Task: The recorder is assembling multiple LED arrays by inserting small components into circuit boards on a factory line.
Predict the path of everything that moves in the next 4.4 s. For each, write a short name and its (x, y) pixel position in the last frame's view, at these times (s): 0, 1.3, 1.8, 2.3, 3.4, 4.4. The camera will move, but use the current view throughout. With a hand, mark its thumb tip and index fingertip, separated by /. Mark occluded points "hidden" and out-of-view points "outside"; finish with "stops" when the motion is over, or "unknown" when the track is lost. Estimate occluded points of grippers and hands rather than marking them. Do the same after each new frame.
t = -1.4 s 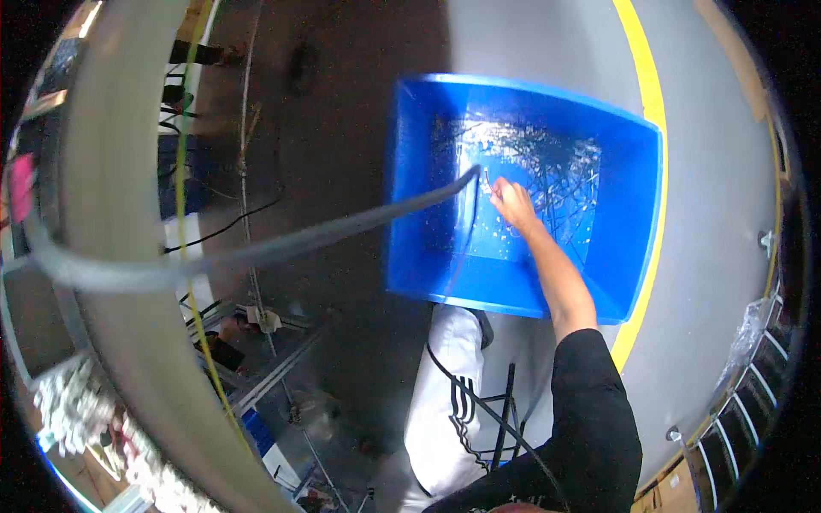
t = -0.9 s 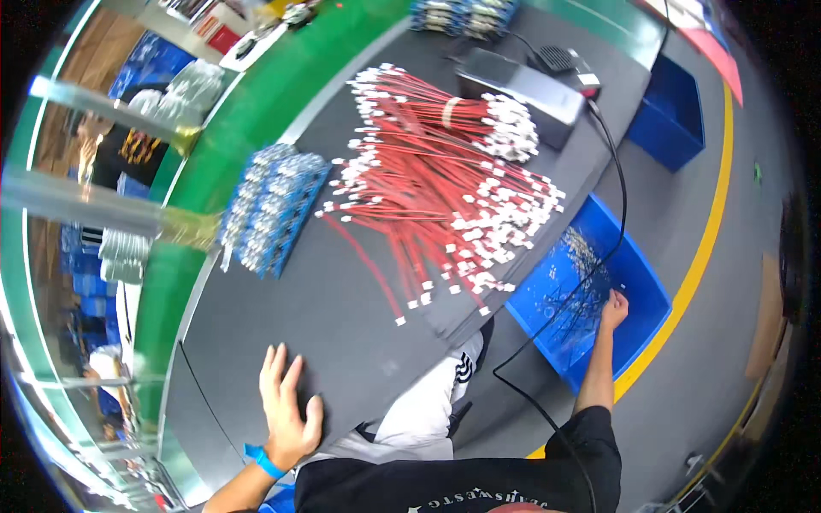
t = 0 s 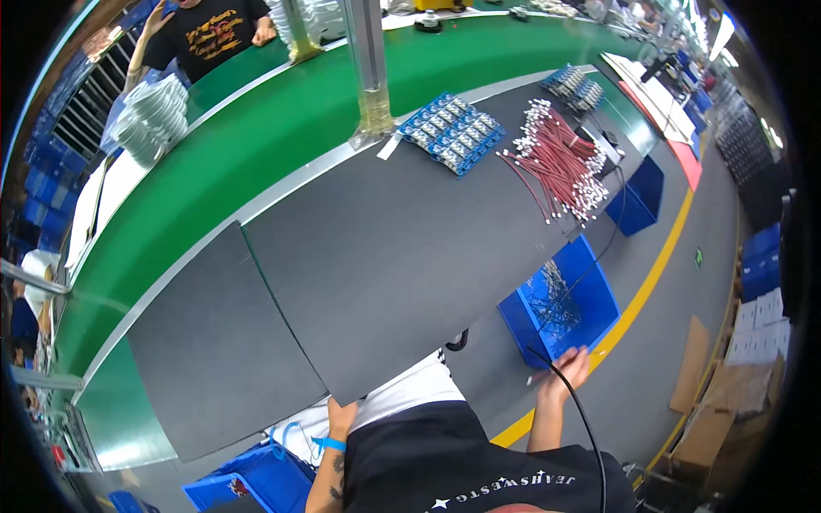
blue circuit board panel: (452, 132) (456, 135) (479, 125) (451, 206) (363, 280) (359, 286)
left hand: (354, 388)/(354, 387) (420, 397)/(422, 394) (360, 379)/(311, 339) (354, 392)/(322, 358) (383, 308)/(369, 282) (376, 307)/(361, 289)
right hand: (586, 347)/(579, 348) (475, 128)/(496, 113) (519, 115)/(527, 114) (496, 210)/(482, 213) (417, 293)/(420, 298) (378, 282)/(381, 288)

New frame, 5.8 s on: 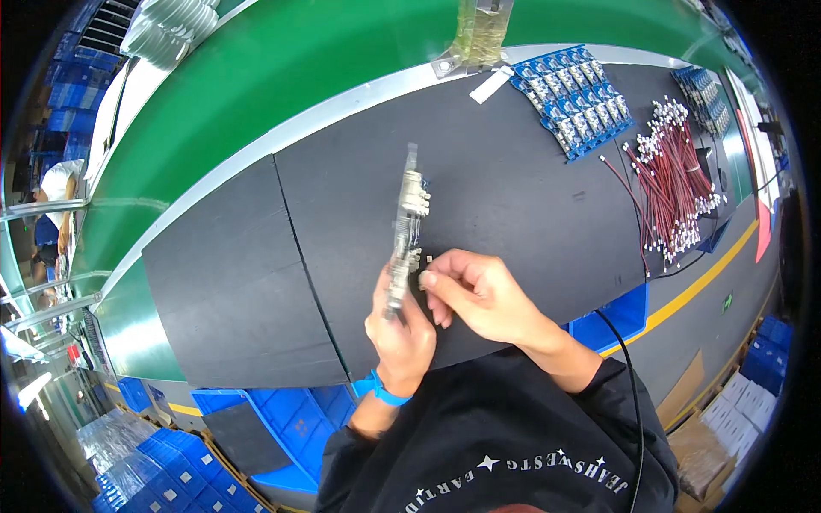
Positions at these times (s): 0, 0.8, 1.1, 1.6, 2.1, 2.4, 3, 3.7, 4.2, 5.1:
blue circuit board panel: (408, 231) (395, 235) (418, 233) (339, 258) (383, 289) (389, 291) (395, 280) (370, 284) (407, 286) (385, 272)
left hand: (402, 287)/(397, 266) (411, 275)/(407, 255) (434, 284)/(415, 259) (352, 278)/(324, 257) (384, 301)/(359, 295) (396, 301)/(379, 293) (398, 294)/(386, 286) (379, 293)/(366, 289) (410, 294)/(400, 287) (391, 289)/(380, 281)
right hand: (427, 276)/(424, 286) (443, 279)/(438, 285) (431, 291)/(426, 281) (445, 284)/(443, 282) (446, 263)/(452, 268) (431, 258)/(429, 259) (440, 256)/(437, 261) (438, 263)/(442, 266) (432, 248)/(429, 247) (440, 261)/(436, 256)

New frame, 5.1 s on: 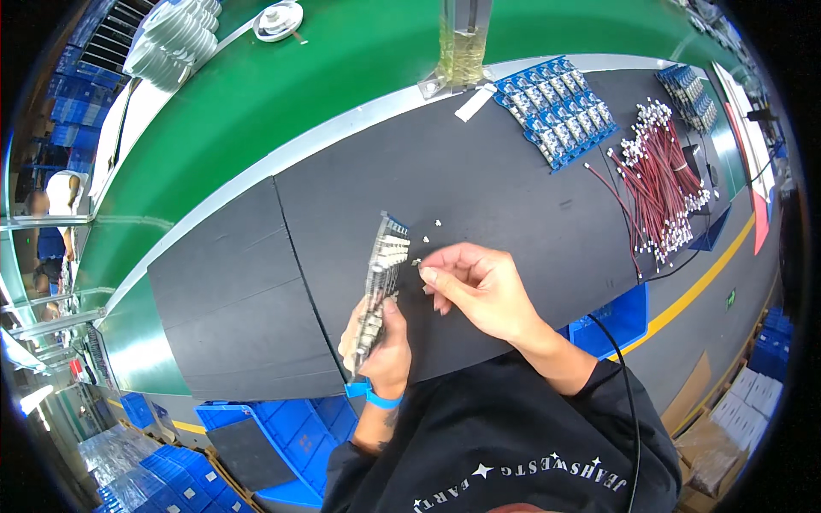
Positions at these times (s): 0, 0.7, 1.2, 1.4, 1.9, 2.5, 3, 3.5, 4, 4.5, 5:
blue circuit board panel: (380, 285) (399, 294) (362, 310) (376, 312) (380, 314) (382, 313) (391, 308) (391, 304) (399, 304) (403, 303) (407, 302)
left hand: (386, 300)/(375, 293) (394, 300)/(386, 290) (366, 325)/(338, 314) (381, 330)/(358, 319) (385, 325)/(368, 319) (391, 323)/(378, 315) (395, 318)/(386, 314) (395, 315)/(386, 312) (401, 317)/(388, 312) (402, 310)/(392, 304) (404, 312)/(396, 302)
right hand: (428, 271)/(425, 267) (417, 265)/(410, 269) (432, 262)/(440, 251) (429, 261)/(435, 245) (426, 265)/(430, 243) (422, 262)/(423, 235) (416, 267)/(420, 239) (421, 265)/(422, 234) (415, 263)/(416, 227) (420, 269)/(416, 227) (427, 266)/(422, 225)

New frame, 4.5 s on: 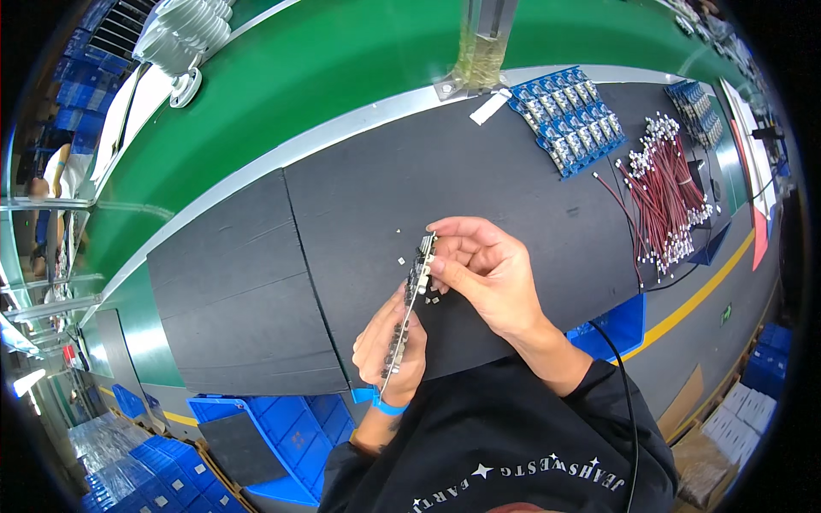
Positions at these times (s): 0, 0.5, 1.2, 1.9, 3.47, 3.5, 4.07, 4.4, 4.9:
blue circuit board panel: (410, 303) (415, 302) (367, 282) (381, 293) (404, 286) (405, 286) (405, 280) stops
left hand: (410, 310)/(400, 303) (411, 311)/(405, 301) (379, 309)/(343, 288) (408, 332)/(366, 296) (407, 319)/(400, 294) (408, 320)/(400, 295) (406, 317)/(398, 287) (406, 316)/(398, 287) (406, 314)/(401, 280)
right hand: (432, 268)/(430, 227) (441, 266)/(437, 224) (451, 263)/(451, 239) (430, 292)/(433, 263) (417, 302)/(418, 259) (418, 303)/(418, 261) (413, 308)/(414, 265) (412, 299)/(412, 259) (417, 302)/(417, 259)

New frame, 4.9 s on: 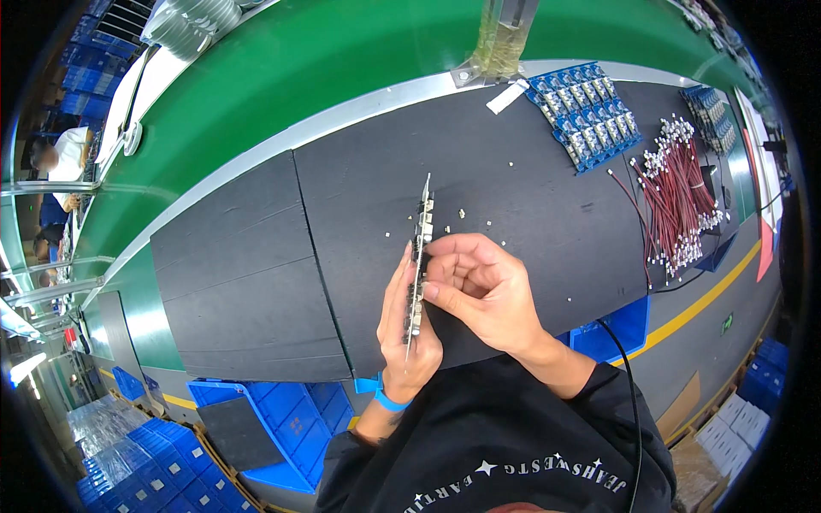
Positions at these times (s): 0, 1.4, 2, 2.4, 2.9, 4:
blue circuit board panel: (419, 265) (358, 259) (429, 275) (432, 240) (614, 240) (603, 239)
left hand: (414, 303)/(410, 268) (390, 306)/(342, 260) (416, 307)/(405, 275) (425, 304)/(409, 263) (471, 295)/(421, 226) (530, 299)/(530, 258)
right hand: (429, 292)/(430, 247) (520, 261)/(563, 204) (493, 258)/(486, 193) (510, 220)/(503, 204) (639, 203)/(632, 199) (582, 138)/(589, 114)

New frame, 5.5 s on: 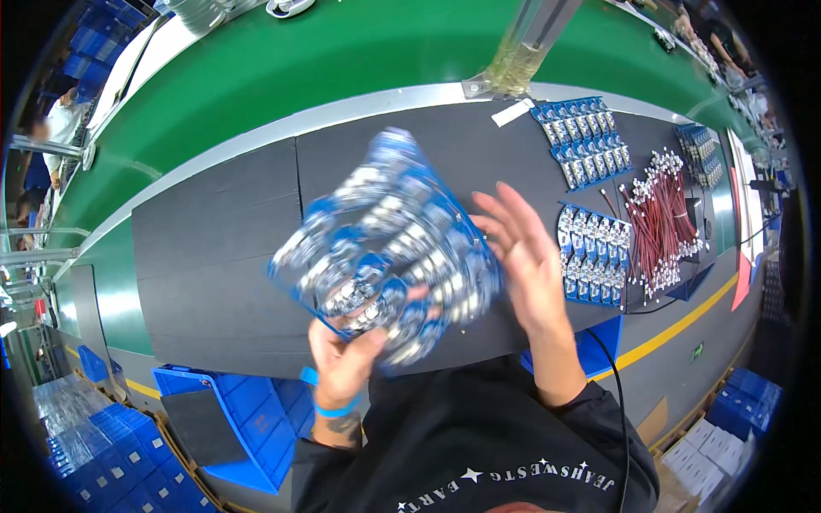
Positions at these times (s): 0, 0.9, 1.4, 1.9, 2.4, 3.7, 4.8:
blue circuit board panel: (385, 256) (401, 278) (413, 258) (415, 241) (414, 249) (433, 243) (375, 240)
left hand: (385, 335)/(380, 275) (417, 317)/(403, 287) (416, 305)/(412, 278) (415, 293)/(418, 278) (418, 302)/(416, 275) (407, 297)/(406, 270) (387, 270)/(361, 244)
right hand: (499, 248)/(504, 186) (434, 288)/(434, 293) (428, 284)/(429, 284) (428, 278)/(431, 270) (424, 283)/(424, 282) (433, 283)/(422, 284) (436, 305)/(430, 304)

